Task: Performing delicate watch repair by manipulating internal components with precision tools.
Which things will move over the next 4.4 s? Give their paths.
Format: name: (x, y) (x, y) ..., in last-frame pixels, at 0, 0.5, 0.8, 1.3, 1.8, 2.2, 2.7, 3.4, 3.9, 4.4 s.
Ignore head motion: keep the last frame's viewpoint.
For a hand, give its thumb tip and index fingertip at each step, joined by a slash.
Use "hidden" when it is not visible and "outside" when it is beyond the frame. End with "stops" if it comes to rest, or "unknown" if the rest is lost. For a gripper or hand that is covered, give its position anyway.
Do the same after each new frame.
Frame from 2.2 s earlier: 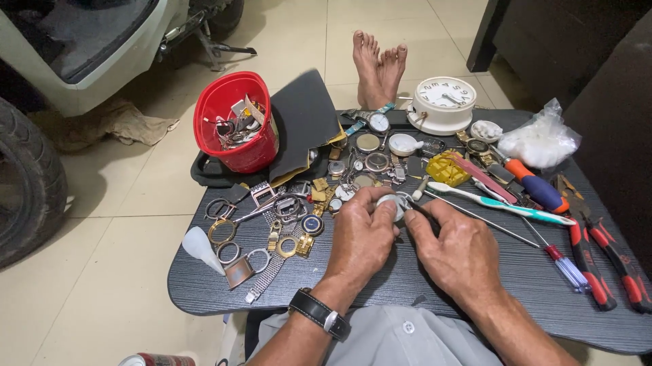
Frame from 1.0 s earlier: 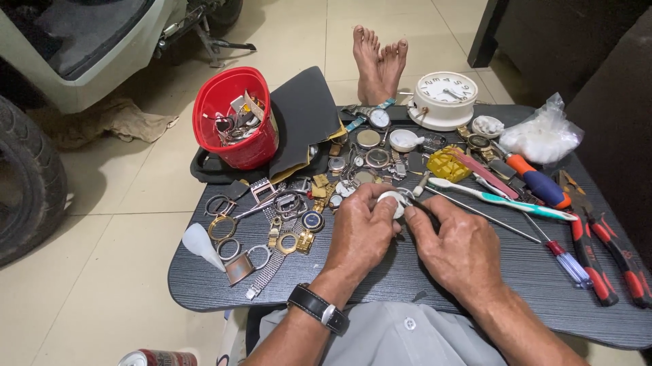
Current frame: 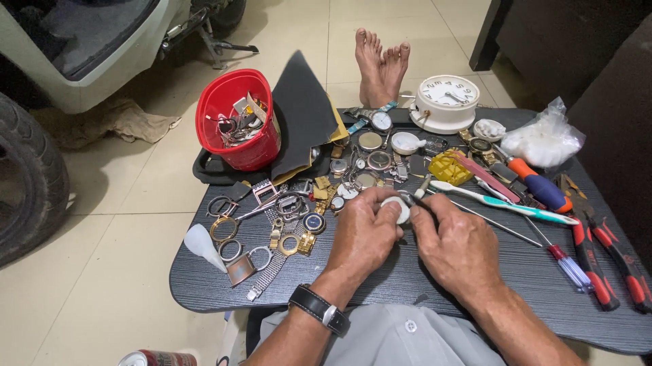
left hand: (394, 206)/(398, 197) (393, 205)/(393, 193) (392, 205)/(393, 196) (392, 205)/(392, 196) (393, 204)/(396, 196) (395, 208)/(396, 196) (393, 204)/(387, 194) (393, 203)/(389, 198) (387, 203)/(385, 192) (392, 202)/(386, 190)

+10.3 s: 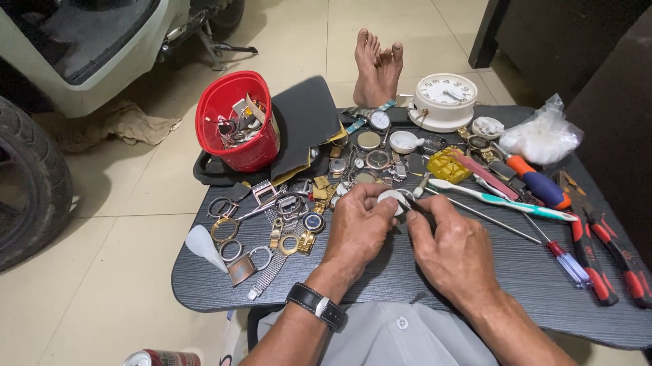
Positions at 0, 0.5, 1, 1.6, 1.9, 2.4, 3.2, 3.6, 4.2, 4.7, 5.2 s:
small black prying tool: (418, 206) (416, 207) (418, 206) (421, 203) (418, 209) (435, 196) (428, 202) (420, 203) (420, 204) (419, 206) (416, 208)
right hand: (416, 219)/(417, 215) (416, 219)/(418, 218) (416, 218)/(417, 217) (418, 214)/(420, 213) (418, 217)/(415, 215) (429, 208)/(426, 206) (421, 211)/(422, 207) (419, 211)/(417, 210) (414, 214)/(415, 209) stops

